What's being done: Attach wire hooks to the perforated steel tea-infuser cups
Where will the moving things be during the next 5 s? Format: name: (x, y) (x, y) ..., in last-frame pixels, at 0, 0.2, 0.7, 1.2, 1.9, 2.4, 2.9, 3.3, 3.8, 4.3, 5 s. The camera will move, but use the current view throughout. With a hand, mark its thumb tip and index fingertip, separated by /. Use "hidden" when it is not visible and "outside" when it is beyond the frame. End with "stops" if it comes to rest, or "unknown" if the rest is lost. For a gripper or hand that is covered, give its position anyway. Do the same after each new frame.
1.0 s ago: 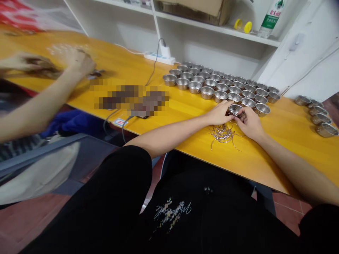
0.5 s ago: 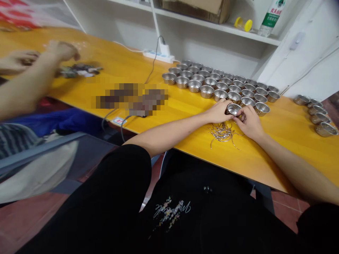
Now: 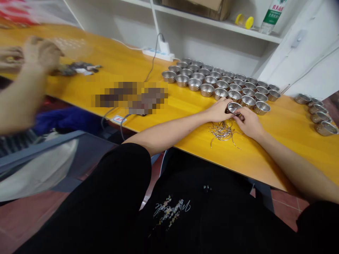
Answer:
right hand: (234, 117)/(233, 115) (234, 117)/(233, 114) (234, 118)/(235, 114) (235, 117)/(237, 111) (235, 117)/(232, 103) (234, 117)/(231, 108) (234, 117)/(236, 112) (234, 117)/(236, 114) (235, 117)/(237, 112) (234, 117)/(236, 113) (233, 116)/(236, 109)

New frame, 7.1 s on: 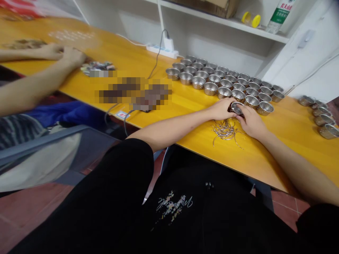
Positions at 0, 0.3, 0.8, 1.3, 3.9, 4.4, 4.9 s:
left hand: (234, 115)/(237, 107) (234, 115)/(238, 107) (235, 115)/(238, 107) (234, 115)/(237, 107) (126, 72)/(111, 71) (142, 82)/(134, 82) unknown
right hand: (236, 116)/(234, 105) (236, 117)/(236, 114) (235, 116)/(241, 114) (236, 116)/(238, 114) stops

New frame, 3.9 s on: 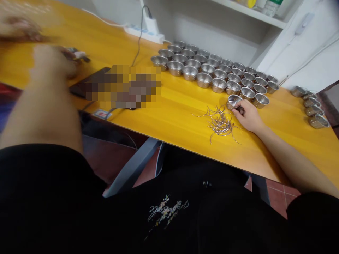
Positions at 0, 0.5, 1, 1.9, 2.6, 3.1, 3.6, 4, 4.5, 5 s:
left hand: (100, 60)/(80, 58) (122, 72)/(113, 72) unknown
right hand: (232, 110)/(234, 109) (232, 110)/(234, 109) (231, 110)/(234, 110) (230, 110)/(232, 110) (229, 112)/(233, 107) (229, 112)/(233, 109) (229, 113)/(229, 99) (228, 113)/(232, 101) (230, 111)/(233, 106) (229, 112)/(231, 98)

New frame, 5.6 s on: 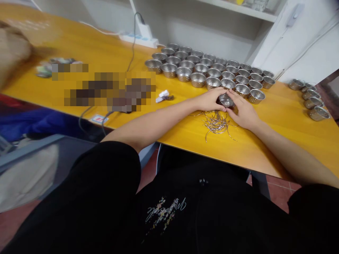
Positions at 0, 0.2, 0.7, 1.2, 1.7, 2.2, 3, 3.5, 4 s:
right hand: (224, 110)/(225, 92) (223, 110)/(224, 91) (224, 110)/(223, 106) (224, 109)/(227, 101) (224, 109)/(225, 98) (224, 109)/(227, 98) (224, 110)/(224, 96) (226, 110)/(223, 104) (226, 109)/(228, 106)

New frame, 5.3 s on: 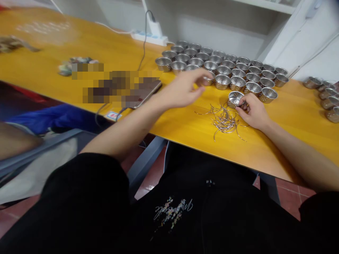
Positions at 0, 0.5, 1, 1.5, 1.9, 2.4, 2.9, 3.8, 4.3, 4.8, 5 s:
left hand: (202, 95)/(212, 79) (235, 111)/(251, 86) (232, 110)/(248, 86) (232, 110)/(247, 89) (233, 109)/(247, 90) (233, 109)/(247, 90) (232, 110)/(248, 88) (232, 110)/(247, 90) stops
right hand: (236, 108)/(236, 105) (235, 109)/(238, 106) (234, 109)/(237, 105) (234, 110)/(240, 107) (234, 109)/(237, 100) (234, 110)/(234, 94) (234, 110)/(232, 99) (234, 110)/(238, 104) (233, 109)/(239, 105) (233, 110)/(237, 104) (233, 110)/(237, 102)

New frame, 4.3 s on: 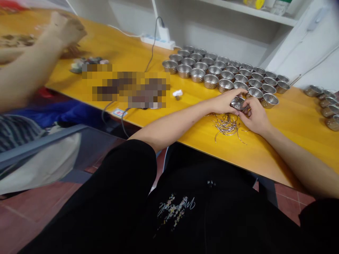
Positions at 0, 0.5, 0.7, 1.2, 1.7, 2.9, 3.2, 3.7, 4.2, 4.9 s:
right hand: (235, 113)/(240, 108) (235, 113)/(239, 108) (235, 113)/(239, 106) (235, 113)/(241, 110) (235, 113)/(238, 100) (235, 114)/(238, 109) (236, 114)/(239, 108) (235, 113)/(237, 99) (235, 114)/(234, 108) (235, 113)/(241, 108)

